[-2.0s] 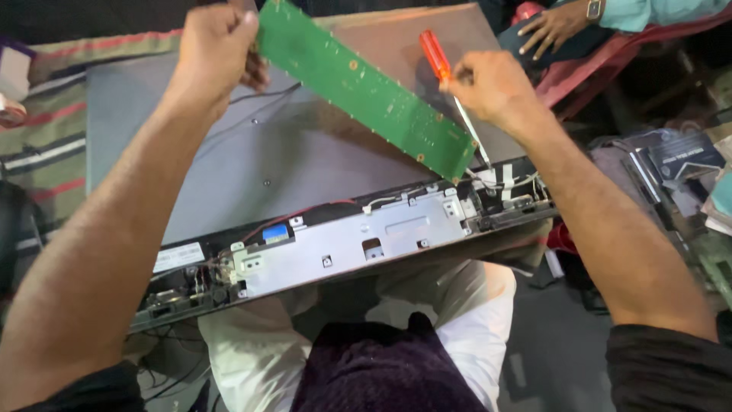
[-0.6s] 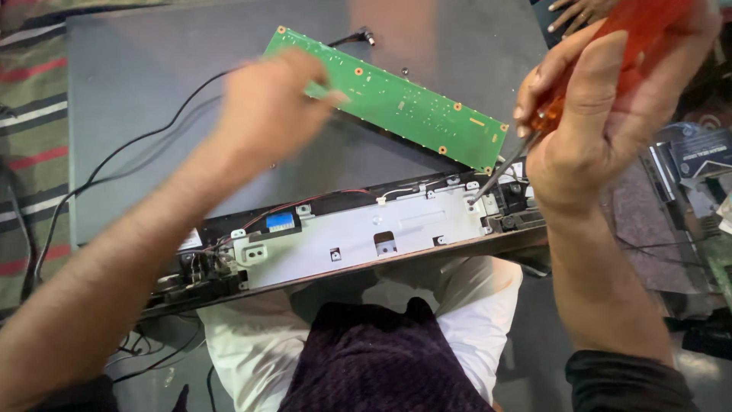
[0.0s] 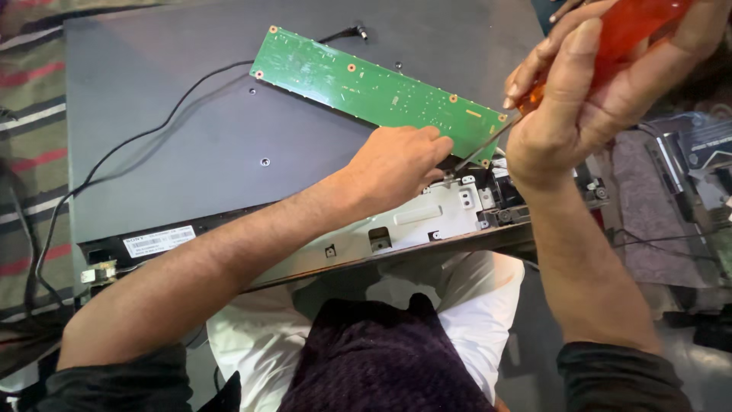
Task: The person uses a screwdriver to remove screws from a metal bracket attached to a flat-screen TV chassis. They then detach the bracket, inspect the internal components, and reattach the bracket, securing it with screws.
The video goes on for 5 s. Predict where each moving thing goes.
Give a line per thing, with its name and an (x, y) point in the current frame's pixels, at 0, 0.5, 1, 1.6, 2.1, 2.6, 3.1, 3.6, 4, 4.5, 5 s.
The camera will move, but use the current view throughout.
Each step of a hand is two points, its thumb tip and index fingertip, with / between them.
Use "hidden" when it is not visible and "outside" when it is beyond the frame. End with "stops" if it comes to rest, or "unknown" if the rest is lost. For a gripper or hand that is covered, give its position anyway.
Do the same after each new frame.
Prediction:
orange-handled screwdriver: (531, 103) (533, 99) (508, 109) (493, 108) (494, 119) (506, 108) (508, 110) (510, 113) (506, 118) (511, 114) (511, 110)
left hand: (440, 180)/(434, 159) (444, 175)/(438, 161) (461, 166)/(451, 162) (458, 168)/(448, 163) (484, 155)/(481, 146) (485, 153)/(466, 147) (496, 149)/(480, 140) (488, 155)/(459, 152) (491, 156)/(464, 150) (497, 162)/(472, 151) (480, 163)/(481, 149)
right hand: (595, 31)/outside (591, 22)/outside (573, 25)/(591, 5) (533, 43)/(533, 30) (551, 14)/(527, 14) (612, 23)/(558, 24) (621, 48)/(572, 25) (599, 45)/(573, 33) (603, 63)/(567, 40) (586, 59)/(561, 19) (479, 119)/(487, 119)

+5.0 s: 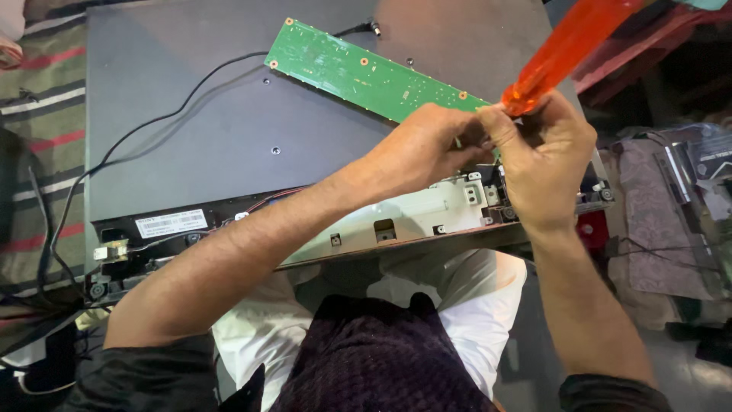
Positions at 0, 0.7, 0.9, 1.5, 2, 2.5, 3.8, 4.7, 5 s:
orange-handled screwdriver: (518, 102) (531, 110) (527, 110) (529, 109) (529, 110) (539, 112) (643, 130) outside outside
left hand: (487, 154)/(488, 141) (457, 165)/(461, 159) (450, 168)/(455, 161) (439, 174)/(446, 163) (442, 172)/(448, 163) (456, 179)/(460, 166) (464, 161)/(465, 158) (572, 192)/(562, 188) (584, 194)/(567, 188)
right hand: (487, 110)/(495, 110) (505, 116)/(514, 107) (507, 118)/(502, 112) (503, 120)/(512, 115) (509, 124)/(503, 115) (516, 124)/(520, 113) (621, 121)/(655, 91) outside outside

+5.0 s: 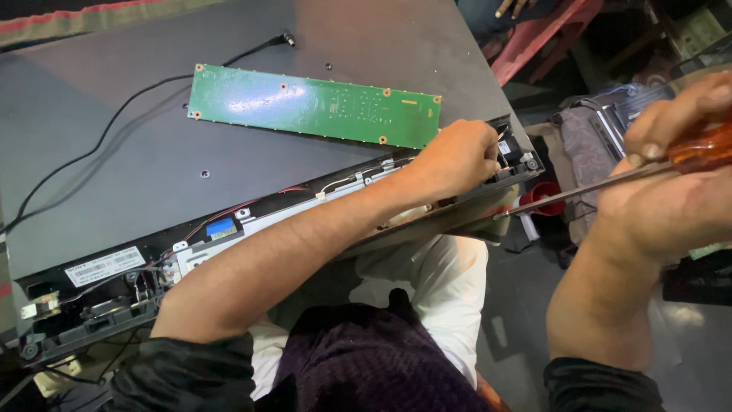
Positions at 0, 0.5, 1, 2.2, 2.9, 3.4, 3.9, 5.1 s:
orange-handled screwdriver: (684, 158) (657, 148) (462, 138) (389, 148) (419, 149) (424, 142) (424, 152) (422, 153)
left hand: (497, 169)/(483, 165) (481, 146)/(479, 145) (429, 189)/(419, 185) (415, 172)/(420, 166) (429, 174)/(431, 161) (433, 173)/(424, 166) (414, 190)/(421, 168) (427, 177)/(418, 165)
right hand: outside/(692, 120) outside/(684, 116) (499, 92)/(592, 49) (488, 70)/(434, 86) (463, 68)/(437, 92) (465, 68)/(438, 88) (435, 88)/(419, 108) (412, 89)/(400, 95)

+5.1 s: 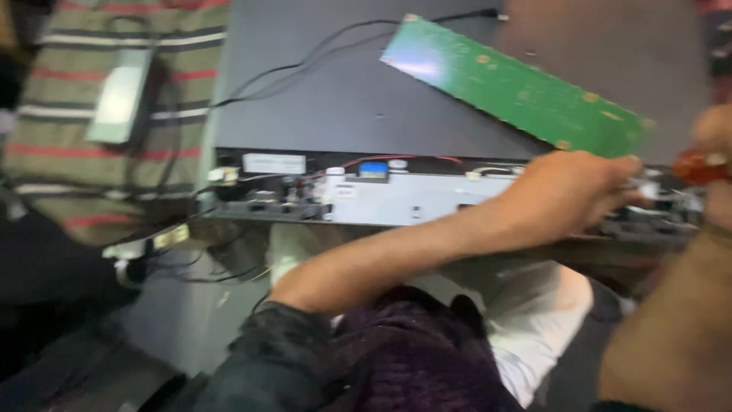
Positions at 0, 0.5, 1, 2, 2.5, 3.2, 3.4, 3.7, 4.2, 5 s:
orange-handled screwdriver: (690, 166) (695, 164) (711, 163) outside outside (731, 157) (561, 112) (391, 101) (376, 95) (354, 101)
left hand: (637, 196)/(628, 181) (625, 202)/(642, 183) (614, 205)/(642, 180) (652, 205)/(609, 190) (576, 213)/(580, 204) (486, 150)/(492, 142) (384, 102)/(399, 101) (369, 111)/(389, 117) (381, 135)/(392, 124) (373, 134)/(385, 125)
right hand: outside/(686, 98) outside/(704, 98) unknown

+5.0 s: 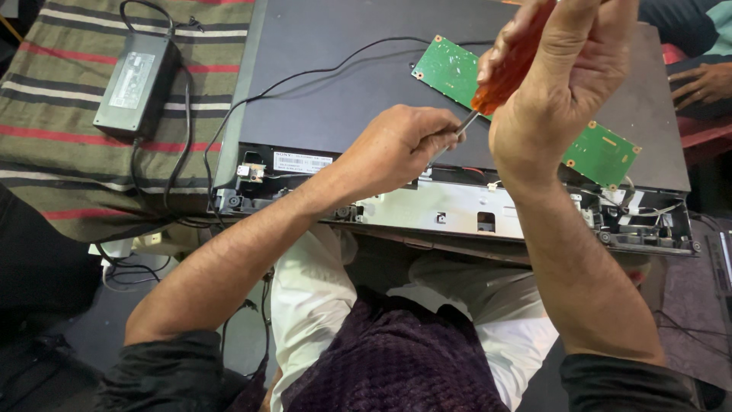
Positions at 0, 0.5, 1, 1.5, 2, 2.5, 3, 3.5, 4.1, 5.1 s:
orange-handled screwdriver: (485, 102) (479, 102) (473, 106) (460, 112) (466, 105) (485, 108) (471, 108) (467, 103) (476, 104) (475, 105)
left hand: (453, 137)/(460, 130) (451, 137)/(457, 130) (448, 139)/(454, 132) (445, 140)/(457, 131) (462, 137)/(463, 125) (468, 140)/(455, 137) (461, 146)/(458, 140) (448, 150)/(451, 140) (447, 157)/(453, 145) (440, 159)/(444, 149)
right hand: (575, 4)/(540, 23) (569, 4)/(538, 25) (558, 16)/(525, 31) outside/(493, 17) (572, 11)/(513, 23) (591, 9)/(554, 24) (505, 48)/(488, 29) (446, 117)/(461, 98) (458, 118)/(451, 113) (459, 122)/(454, 116)

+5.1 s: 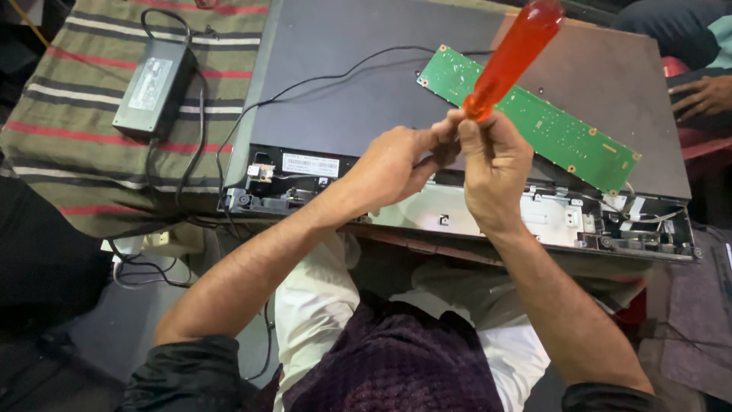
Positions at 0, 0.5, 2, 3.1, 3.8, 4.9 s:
orange-handled screwdriver: (477, 108) (497, 97) (399, 135) (361, 162) (357, 155) (366, 146)
left hand: (443, 159)/(447, 149) (436, 176)/(431, 158) (385, 182)/(382, 180) (383, 180)/(376, 177) (333, 162)/(343, 162) (296, 151)/(315, 173)
right hand: (462, 123)/(457, 117) (479, 109)/(466, 102) (383, 134)/(395, 91) (397, 26)/(374, 99) (395, 57)/(367, 94) (408, 67)/(373, 80)

